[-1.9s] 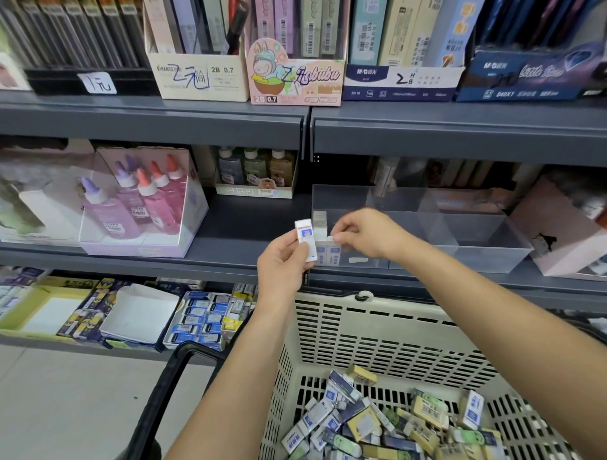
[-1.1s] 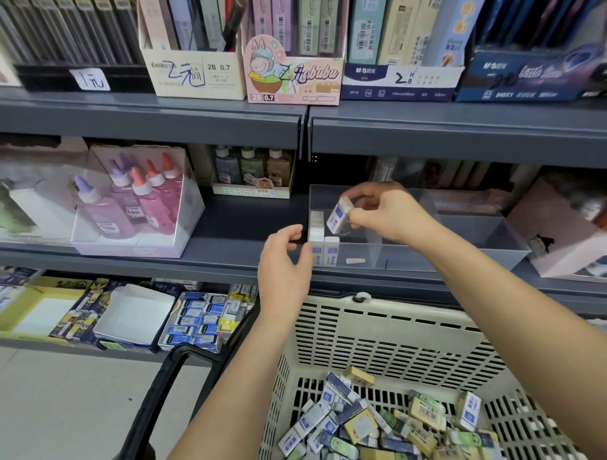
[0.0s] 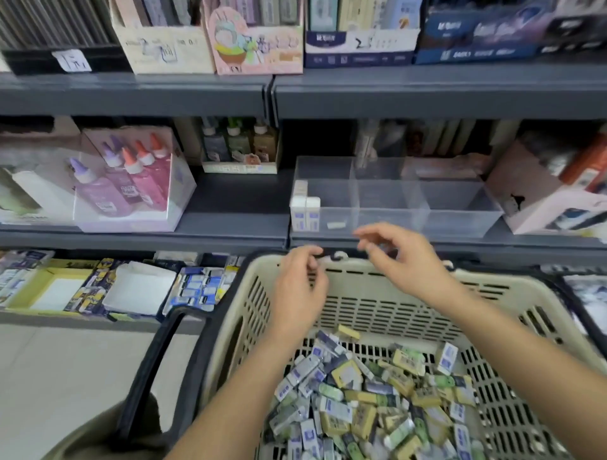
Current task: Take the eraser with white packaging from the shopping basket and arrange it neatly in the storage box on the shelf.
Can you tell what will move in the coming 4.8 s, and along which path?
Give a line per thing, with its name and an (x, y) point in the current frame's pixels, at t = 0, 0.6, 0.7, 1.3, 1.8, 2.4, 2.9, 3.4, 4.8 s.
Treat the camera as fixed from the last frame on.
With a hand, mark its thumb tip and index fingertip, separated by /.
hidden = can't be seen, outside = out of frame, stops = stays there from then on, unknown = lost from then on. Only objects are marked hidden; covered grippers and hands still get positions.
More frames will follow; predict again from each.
white eraser with blue label: hidden hidden hidden (332, 346) (332, 346) (340, 359) (364, 354) (368, 354) (351, 247)
white eraser with blue label: hidden hidden hidden hidden hidden (325, 344) (337, 348) (343, 352) (322, 242)
left hand: (323, 269)/(326, 256) (318, 341)/(331, 331) (317, 346)/(332, 334) (319, 344)/(318, 336) (301, 334)/(304, 328) (315, 340)/(316, 330) (341, 353)/(319, 331) (337, 355)/(332, 343) (319, 232)/(324, 225)
right hand: (363, 254)/(350, 242) (355, 365)/(350, 349) (353, 370)/(350, 350) (360, 372)/(347, 352) (347, 337)/(338, 337) (351, 362)/(347, 358) (374, 365)/(374, 358) (381, 366)/(379, 357) (355, 241)/(356, 234)

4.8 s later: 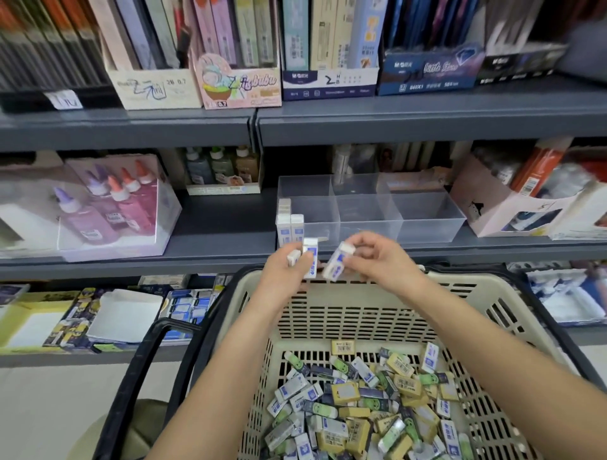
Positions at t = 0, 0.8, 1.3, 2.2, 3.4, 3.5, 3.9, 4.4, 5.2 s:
white eraser with blue label: (338, 261) (298, 218) hidden hidden hidden hidden hidden hidden hidden
white eraser with blue label: (310, 258) (276, 229) (306, 194) (294, 212) hidden hidden hidden hidden hidden
white eraser with blue label: (294, 256) (254, 233) (262, 231) (282, 227) (299, 199) (298, 206) (296, 204) hidden hidden
left hand: (307, 249)/(311, 242) (275, 225)/(276, 226) (281, 232)/(280, 227) (275, 226)/(273, 213) (276, 234)/(274, 219) (278, 234)/(276, 220) (271, 228)/(270, 215) (333, 332)/(334, 334) (300, 393)/(287, 373)
right hand: (341, 254)/(341, 248) (300, 206)/(295, 206) (312, 180)/(307, 179) (291, 206)/(287, 208) (303, 194)/(297, 191) (301, 202)/(296, 201) (304, 208)/(301, 198) (377, 356)/(375, 349) (372, 376)/(379, 368)

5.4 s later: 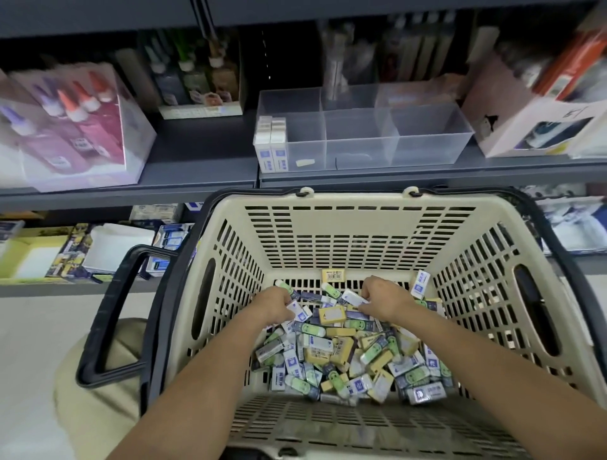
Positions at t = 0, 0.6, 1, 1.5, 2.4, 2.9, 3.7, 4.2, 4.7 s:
white eraser with blue label: (354, 299) (354, 297) (342, 266) (342, 236) (278, 104) (277, 115) hidden hidden hidden
white eraser with blue label: hidden (303, 304) (319, 263) (316, 230) (253, 151) (252, 149) (302, 113) (292, 156) (292, 156)
white eraser with blue label: (297, 311) (300, 322) (306, 259) (299, 226) (234, 149) (233, 148) (244, 148) (249, 159) (270, 145)
white eraser with blue label: hidden (280, 328) (300, 292) (296, 261) (249, 194) (249, 191) (256, 181) (258, 188) (265, 186)
left hand: (294, 312)/(288, 304) (306, 307)/(294, 292) (323, 260)/(324, 259) (323, 226)/(322, 227) (243, 145)/(251, 145) (243, 144)/(251, 144) (255, 153)/(263, 148) (244, 148)/(262, 150) (260, 145)/(277, 150)
right hand: (360, 303)/(366, 296) (361, 297)/(364, 295) (347, 268)/(340, 261) (355, 235)/(351, 223) (289, 95)/(280, 91) (291, 109)/(282, 107) (301, 96)/(299, 101) (288, 132)/(284, 135) (274, 153)/(272, 143)

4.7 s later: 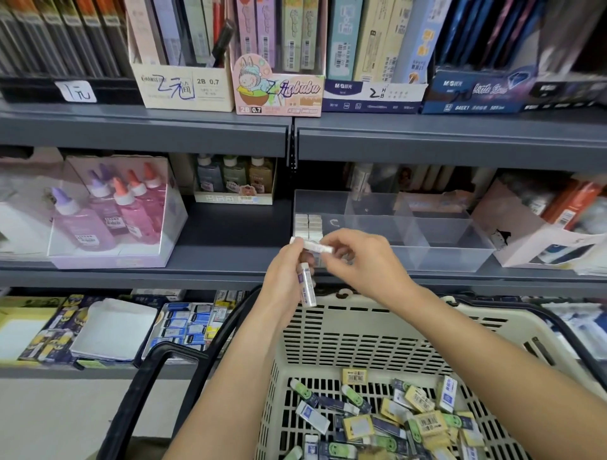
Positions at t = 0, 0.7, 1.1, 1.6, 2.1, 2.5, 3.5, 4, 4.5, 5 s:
white eraser with blue label: (316, 247) (332, 232) (330, 239) hidden hidden hidden hidden hidden hidden hidden
white eraser with blue label: (306, 285) (310, 267) (314, 260) (329, 256) (329, 233) (329, 232) hidden hidden hidden hidden
white eraser with blue label: (313, 417) (313, 417) (313, 417) (313, 417) (313, 417) (313, 417) (313, 417) (323, 421) (353, 385) (352, 389)
white eraser with blue label: (448, 394) (448, 394) (448, 394) (448, 394) (448, 394) (448, 394) (441, 400) (423, 394) (391, 394) (381, 410)
left hand: (304, 244)/(320, 250) (300, 251)/(295, 236) (302, 251)/(298, 236) (315, 250)/(310, 231) (311, 258)/(305, 236) (306, 256)/(300, 235) (289, 419)/(310, 398) (314, 415)/(319, 411) (357, 371)/(360, 360) (383, 380)/(383, 389)
right hand: (321, 256)/(319, 246) (335, 221)/(333, 218) (334, 230)/(326, 233) (327, 231)/(323, 233) (331, 224)/(326, 226) (341, 225)/(331, 219) (444, 404)/(424, 393) (427, 402)/(420, 390) (389, 393)/(384, 380) (383, 392)/(381, 387)

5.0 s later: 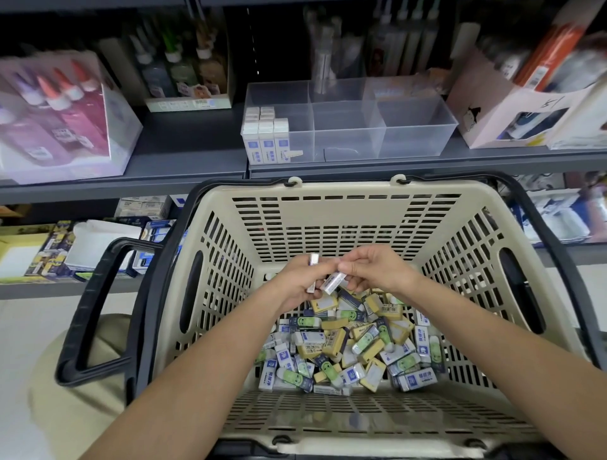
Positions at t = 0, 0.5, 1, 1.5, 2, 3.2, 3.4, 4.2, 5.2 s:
white eraser with blue label: (313, 271) (299, 279) (295, 265) (292, 279) hidden hidden hidden hidden hidden
white eraser with blue label: (333, 282) (312, 279) (291, 287) hidden hidden hidden hidden hidden hidden
white eraser with blue label: (309, 337) (309, 337) (304, 340) (306, 293) hidden hidden hidden hidden hidden
white eraser with blue label: (263, 342) (263, 342) (263, 342) (263, 342) (261, 343) (278, 275) (278, 278) (278, 276) hidden
white eraser with blue label: hidden hidden hidden hidden hidden (278, 332) (278, 332) (286, 328) (294, 268)
white eraser with blue label: (285, 357) (285, 357) (285, 357) (285, 357) (285, 357) (285, 357) (285, 357) (285, 357) (278, 369)
bunch of white erasers: hidden hidden hidden (298, 290) (278, 262) (277, 268) (278, 271) (277, 269) (282, 264)
left hand: (340, 261)/(341, 268) (323, 272)/(328, 268) (310, 273)/(315, 276) (317, 287)/(315, 285) (292, 254)/(288, 255) (295, 262)/(290, 263) (297, 265)/(292, 266) (295, 263)/(291, 263) (301, 264)/(297, 261)
right hand: (337, 269)/(337, 265) (339, 284)/(335, 278) (300, 349)/(296, 329) (315, 283)/(320, 280) (273, 348)/(269, 329) (290, 336)/(294, 321) (292, 339)/(284, 313) (280, 331)/(282, 319) (270, 354)/(262, 349)

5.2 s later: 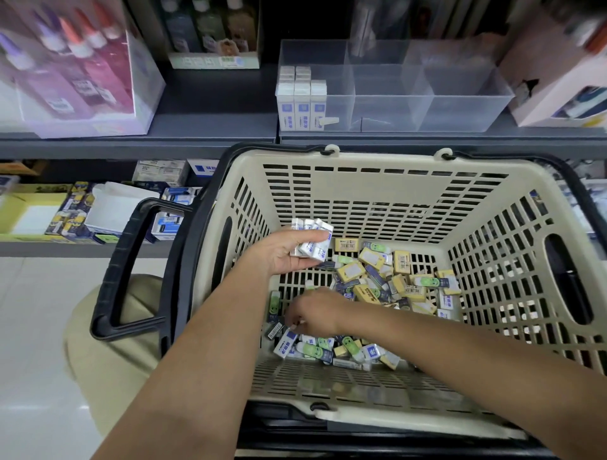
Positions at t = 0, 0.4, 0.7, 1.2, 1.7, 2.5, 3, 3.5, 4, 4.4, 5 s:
white eraser with blue label: (320, 243) (319, 242) (319, 243) (324, 229) (319, 124) (305, 111) (323, 67) (319, 83) (314, 100) (314, 100) hidden
white eraser with blue label: (298, 342) (296, 346) (294, 345) (336, 261) (350, 104) (316, 76) hidden hidden hidden hidden hidden
bunch of white erasers: (308, 238) (308, 238) (308, 238) (309, 224) (298, 113) (280, 101) (277, 105) (287, 105) (283, 108) (274, 100) (274, 104)
white eraser with blue label: hidden hidden hidden hidden hidden hidden hidden (312, 80) (330, 50) (319, 81) hidden
white eraser with blue label: hidden hidden hidden hidden hidden hidden hidden hidden (292, 117) (289, 101) (312, 80)
left hand: (328, 239)/(323, 236) (327, 238)/(321, 235) (326, 239)/(322, 235) (337, 225)/(328, 220) (324, 113)/(307, 89) (305, 96)/(290, 82) (297, 86)/(295, 92) (318, 105)/(300, 85) (293, 96)/(288, 92) (290, 83)/(289, 87) (291, 93)/(293, 90)
right hand: (292, 326)/(283, 321) (295, 346)/(285, 336) (300, 339)/(287, 322) (344, 261)/(341, 252) (362, 87)/(359, 85) (321, 60)/(313, 64) (325, 42)/(322, 43) (315, 61)/(314, 70) (343, 37)/(332, 33) (323, 68)/(316, 73) (316, 56)/(308, 57)

